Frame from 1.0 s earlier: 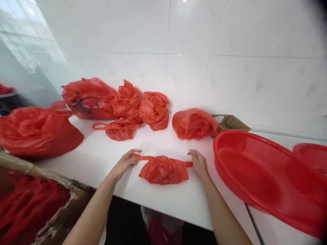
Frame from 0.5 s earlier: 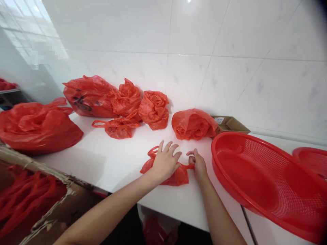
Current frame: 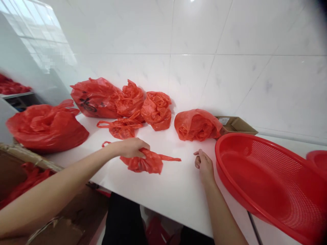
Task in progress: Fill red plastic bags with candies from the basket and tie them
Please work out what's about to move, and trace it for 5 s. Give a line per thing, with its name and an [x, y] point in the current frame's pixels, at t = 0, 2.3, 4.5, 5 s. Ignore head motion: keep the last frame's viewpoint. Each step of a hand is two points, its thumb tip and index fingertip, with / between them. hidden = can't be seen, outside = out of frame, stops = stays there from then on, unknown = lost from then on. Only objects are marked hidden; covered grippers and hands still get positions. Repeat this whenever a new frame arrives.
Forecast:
small red plastic bag: [143, 162] [112, 139] stops
red bag of spare bags: [198, 125] [198, 125] [196, 135] [198, 132]
red plastic basket with sticker: [318, 163] [294, 157] [252, 181] [252, 181]
left hand: [144, 157]/[144, 157] outside/[268, 206] unknown
right hand: [200, 150]/[195, 156] outside [196, 118]/[197, 118] unknown

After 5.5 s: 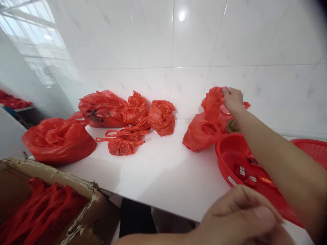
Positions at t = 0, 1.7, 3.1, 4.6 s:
small red plastic bag: [215, 103] [177, 180] [200, 186] [199, 187]
red and white wrapped candy: hidden [256, 163] [257, 149] [201, 183]

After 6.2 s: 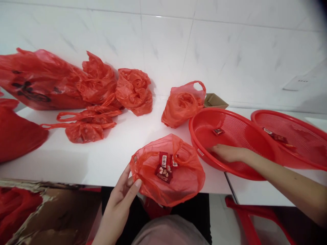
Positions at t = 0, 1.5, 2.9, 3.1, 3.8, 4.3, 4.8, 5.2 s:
small red plastic bag: [169, 170] [162, 175] [158, 173] [155, 175] [132, 160] [136, 147] [143, 162] [142, 143]
dark red wrapped candy: [218, 131] [167, 148] hidden hidden hidden hidden hidden hidden
left hand: [139, 179]/[131, 160] [133, 183]/[125, 163] [122, 175]/[119, 156] [106, 170]/[107, 172] [16, 103]/[14, 111] [143, 126]/[145, 95] [149, 111]/[138, 124] [147, 132]/[148, 133]

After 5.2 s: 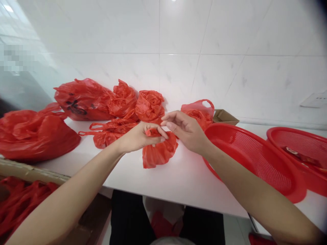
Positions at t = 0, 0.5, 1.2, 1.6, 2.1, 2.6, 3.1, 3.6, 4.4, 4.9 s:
small red plastic bag: [159, 148] [157, 166] [157, 158] [159, 158] [159, 153] [159, 155] [157, 157] [155, 157] [128, 157] [105, 144]
left hand: [163, 141]/[164, 141] [157, 140]/[161, 142] [137, 153]/[142, 156] [151, 144]/[153, 146] [147, 144]/[147, 147] [146, 147]/[145, 147] [144, 148]/[142, 149] [133, 149]/[133, 152] [124, 154]/[128, 151] [97, 141]/[102, 137]
right hand: [166, 127]/[162, 126] [165, 139]/[168, 146] [178, 143]/[178, 147] [168, 153]/[170, 150] [172, 149]/[173, 147] [173, 149]/[172, 148] [170, 151]/[175, 152] [175, 147]/[178, 153] [177, 145]/[177, 144] [177, 147]/[177, 146]

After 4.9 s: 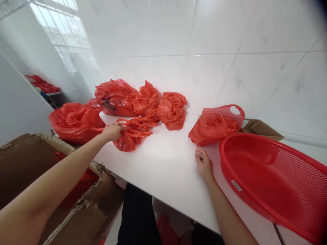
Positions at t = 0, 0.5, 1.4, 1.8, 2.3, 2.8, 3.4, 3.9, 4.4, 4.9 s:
small red plastic bag: hidden hidden hidden [207, 128] [222, 123] [250, 122] [194, 176] [195, 187] [214, 188] [200, 188]
left hand: [121, 134]/[125, 132] [141, 149]/[150, 140] [184, 177]/[188, 164] [203, 178]/[209, 165] [222, 168]/[223, 154] [216, 150]/[217, 141] [177, 167]/[173, 167] [195, 189]/[194, 175] [187, 160]/[187, 167] [168, 164]/[166, 154]
right hand: [196, 154]/[196, 153] [195, 154]/[194, 153] [217, 138]/[212, 133] [216, 133]/[212, 132] [237, 121]/[231, 119] [293, 118]/[285, 112] [221, 174]/[221, 173] [215, 170]/[215, 168] [203, 188]/[195, 186] [246, 216]/[224, 193]

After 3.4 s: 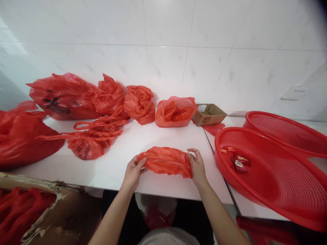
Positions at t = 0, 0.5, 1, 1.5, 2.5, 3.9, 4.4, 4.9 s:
small red plastic bag: [166, 161] [167, 171] [179, 165] [167, 169] [176, 195] [167, 167] [166, 168] [164, 168]
red and gold wrapped candy: [231, 149] [231, 149] [231, 149] hidden hidden [180, 150] [180, 158] [180, 158]
left hand: [148, 157]/[146, 159] [166, 172]/[165, 160] [155, 148]/[156, 155] [138, 158]/[137, 148] [147, 172]/[146, 179] [139, 163]/[142, 153] [144, 167]/[143, 155] [144, 169]/[135, 154]
right hand: [186, 153]/[187, 152] [181, 151]/[182, 149] [169, 168]/[163, 169] [197, 178]/[183, 167] unknown

